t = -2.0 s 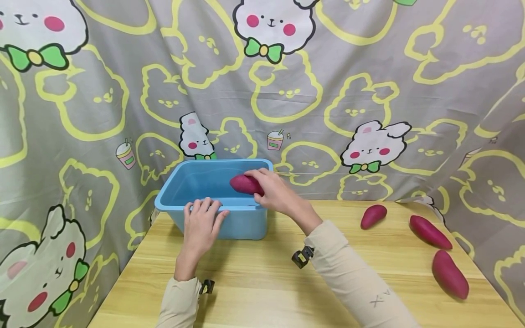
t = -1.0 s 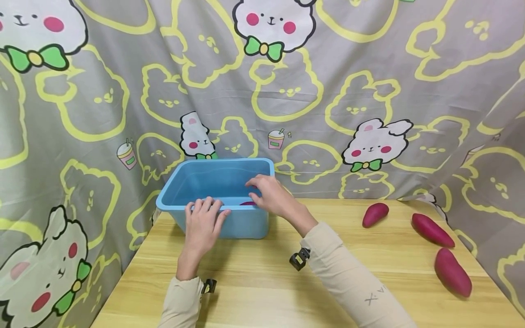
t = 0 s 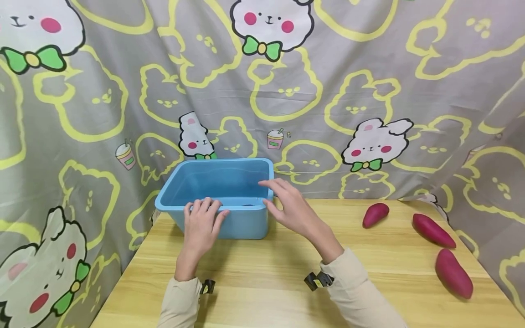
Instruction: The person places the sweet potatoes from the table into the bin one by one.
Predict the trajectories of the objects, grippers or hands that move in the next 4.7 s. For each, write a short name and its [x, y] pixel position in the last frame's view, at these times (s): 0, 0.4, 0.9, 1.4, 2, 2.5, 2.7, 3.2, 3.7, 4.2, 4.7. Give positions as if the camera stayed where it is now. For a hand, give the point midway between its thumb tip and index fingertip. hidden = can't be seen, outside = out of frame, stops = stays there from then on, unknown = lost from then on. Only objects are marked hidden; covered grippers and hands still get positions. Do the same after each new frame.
right hand: [261, 193] [272, 198] [286, 204] [304, 209] [321, 209] [341, 205] [347, 205] [369, 205] [389, 207] [411, 211] [428, 220]

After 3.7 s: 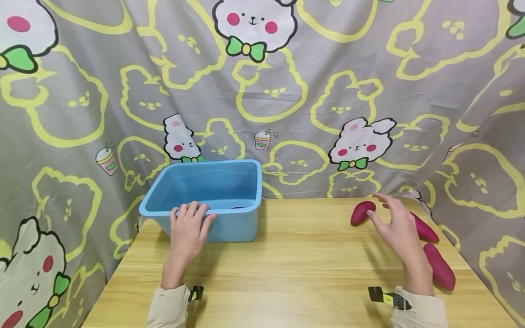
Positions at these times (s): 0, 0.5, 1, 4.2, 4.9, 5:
plump purple sweet potato: [439, 267] [439, 267] [439, 267] hidden [425, 236] [425, 235]
right hand: [375, 205] [396, 208] [412, 217] unknown

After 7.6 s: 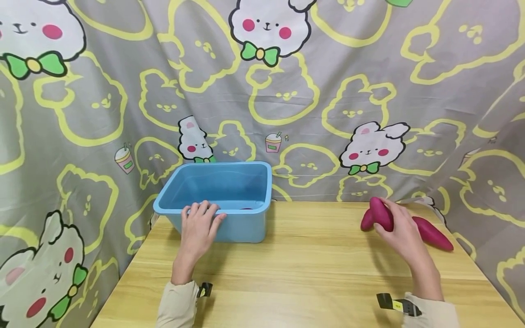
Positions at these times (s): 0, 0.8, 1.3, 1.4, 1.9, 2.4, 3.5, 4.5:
plump purple sweet potato: [381, 214] [360, 211] [353, 208] [352, 207] [343, 202] [337, 197] [307, 185] [280, 181]
right hand: [382, 213] [359, 209] [352, 206] [351, 205] [343, 201] [335, 196] [305, 185] [276, 181]

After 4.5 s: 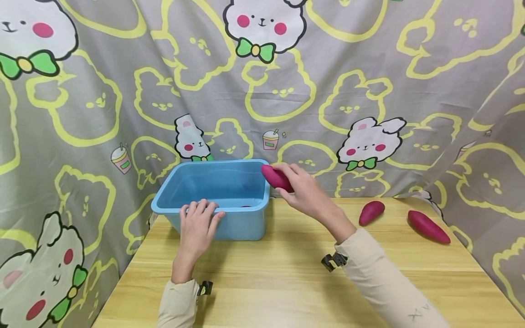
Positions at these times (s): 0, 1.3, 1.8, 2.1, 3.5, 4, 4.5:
plump purple sweet potato: [277, 179] [250, 181] [241, 188] [241, 192] [251, 200] stops
right hand: [274, 179] [249, 183] [241, 189] [240, 192] [282, 192] [304, 195] [323, 197]

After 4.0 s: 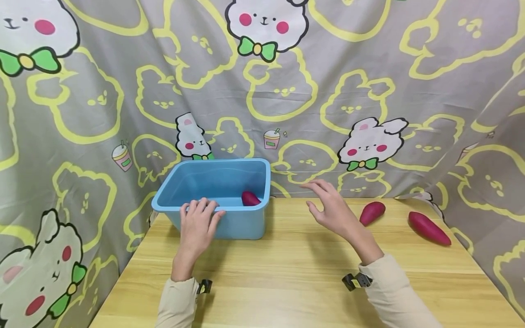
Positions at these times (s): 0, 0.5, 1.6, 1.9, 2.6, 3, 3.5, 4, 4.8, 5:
right hand: [305, 195] [324, 198] [353, 199] [359, 203] [367, 212] [369, 215] [372, 213] stops

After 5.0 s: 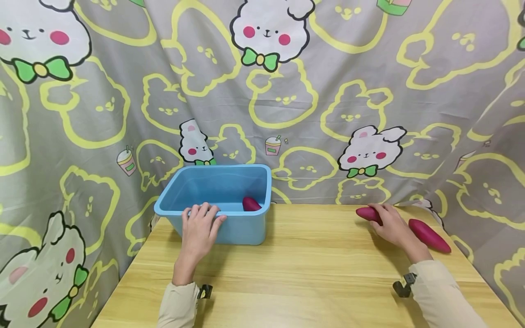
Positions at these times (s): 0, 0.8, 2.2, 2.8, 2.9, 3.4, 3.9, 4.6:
small purple sweet potato: [370, 214] [371, 212] [377, 207] [378, 206] [379, 205] [378, 207] [378, 207] [370, 206]
right hand: [373, 215] [374, 211] [379, 206] [380, 204] [380, 205] [379, 207] [379, 207] [372, 207]

